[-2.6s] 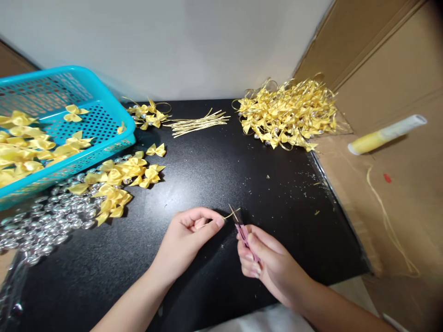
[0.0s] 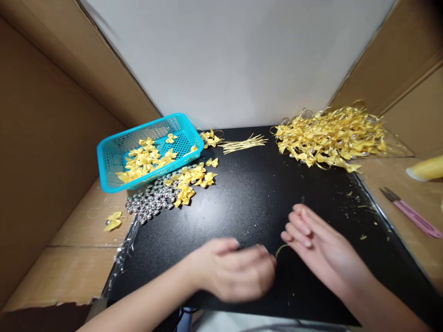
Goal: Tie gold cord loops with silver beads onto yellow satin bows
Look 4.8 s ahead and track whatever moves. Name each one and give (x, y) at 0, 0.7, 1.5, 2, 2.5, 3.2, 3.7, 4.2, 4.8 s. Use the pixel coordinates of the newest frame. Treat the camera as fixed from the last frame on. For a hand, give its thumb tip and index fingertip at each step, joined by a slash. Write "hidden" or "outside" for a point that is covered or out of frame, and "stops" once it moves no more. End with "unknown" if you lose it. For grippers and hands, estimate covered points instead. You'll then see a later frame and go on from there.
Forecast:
short gold cord: (281, 248) (306, 221) (277, 213) (278, 217) (276, 217) (277, 215) (274, 212) stops
yellow satin bow: (203, 183) (231, 191) (271, 203) (272, 205) (268, 204) (269, 205) (268, 204) (267, 208) (268, 210)
left hand: (254, 276)/(260, 279) (205, 175)/(202, 178) (271, 207)/(268, 202) (274, 210)/(267, 205) (270, 205)/(259, 208) (271, 210)/(261, 205) (267, 205)/(269, 202) (270, 214)/(268, 202) (269, 217)/(271, 204)
right hand: (298, 210)/(297, 215) (309, 194)/(310, 199) (279, 215)/(280, 223) (277, 219)/(281, 227) (279, 221)/(281, 229) (280, 217)/(282, 227) (281, 216)/(278, 221) stops

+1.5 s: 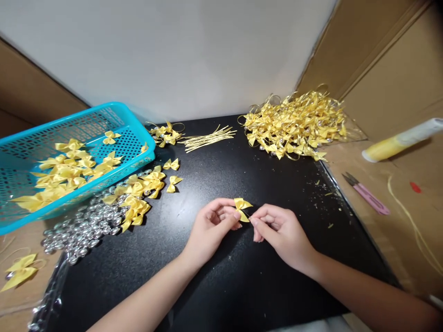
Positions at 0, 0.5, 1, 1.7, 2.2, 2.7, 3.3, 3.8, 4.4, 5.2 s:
yellow satin bow: (242, 209) (242, 213) (238, 211) (239, 212) (237, 213) (236, 218) (237, 223) stops
left hand: (242, 214)/(240, 207) (245, 219)/(238, 212) (240, 213)/(229, 217) (242, 218)/(231, 213) (236, 215)/(240, 209) (239, 225)/(238, 209) (238, 232)/(241, 213) stops

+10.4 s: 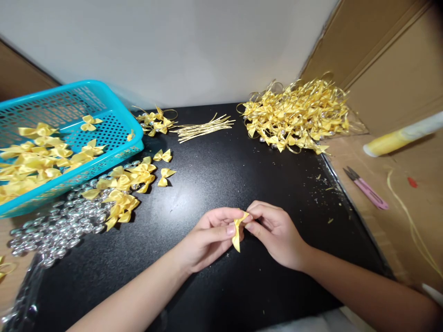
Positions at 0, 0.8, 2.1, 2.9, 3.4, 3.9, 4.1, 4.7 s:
short gold cord: hidden hidden hidden hidden (268, 226) (262, 231) (257, 217) (260, 211)
yellow satin bow: (238, 229) (237, 226) (239, 224) (243, 223) (245, 222) (248, 223) (247, 221) (233, 217)
left hand: (238, 233)/(241, 218) (237, 229)/(240, 213) (239, 227)/(243, 212) (244, 226)/(245, 213) (245, 225)/(249, 209) (251, 231)/(257, 214) (251, 226)/(254, 209) (231, 220)/(247, 206)
right hand: (244, 223)/(245, 232) (246, 220)/(246, 229) (247, 218)/(248, 229) (247, 219)/(246, 229) (249, 219)/(241, 218) (263, 214)/(262, 222) (277, 214)/(276, 218) (293, 213)/(291, 202)

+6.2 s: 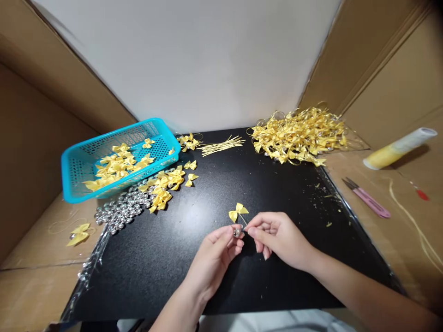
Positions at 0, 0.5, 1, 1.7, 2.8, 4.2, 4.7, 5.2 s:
short gold cord: (244, 220) (246, 222) (246, 221) (256, 225) (256, 212) hidden hidden hidden
yellow satin bow: (238, 212) (240, 214) (241, 213) hidden (245, 205) (241, 206) stops
silver bead: (237, 232) (242, 228) (245, 228) (248, 213) (252, 216) (252, 222) stops
left hand: (235, 227)/(241, 228) (240, 224)/(244, 225) (248, 234)/(244, 224) (246, 208)/(251, 210) (253, 220)/(247, 216) (247, 228)/(248, 228) (248, 229)/(253, 221) (250, 229)/(257, 224)
right hand: (244, 233)/(246, 235) (244, 233)/(247, 239) (246, 230)/(249, 237) (258, 216)/(256, 221) (259, 209)/(257, 207) (253, 223)/(258, 230) stops

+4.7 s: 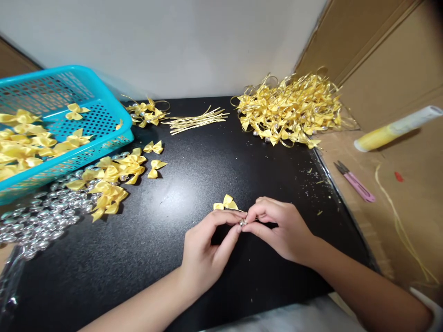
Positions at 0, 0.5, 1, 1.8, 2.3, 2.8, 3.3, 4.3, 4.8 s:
left hand: (236, 230)/(242, 223) (238, 230)/(248, 227) (237, 232)/(247, 228) (239, 231)/(246, 231) (238, 233)/(246, 231) (237, 231)/(244, 230) (239, 234)/(243, 231) (240, 232)/(242, 227) (239, 227)/(241, 228)
right hand: (240, 226)/(247, 230) (240, 227)/(250, 232) (240, 228)/(249, 232) (241, 229)/(250, 232) (241, 229)/(249, 230) (242, 230)/(248, 230) (242, 228)/(249, 233) (249, 221)/(246, 226) (249, 218)/(246, 225)

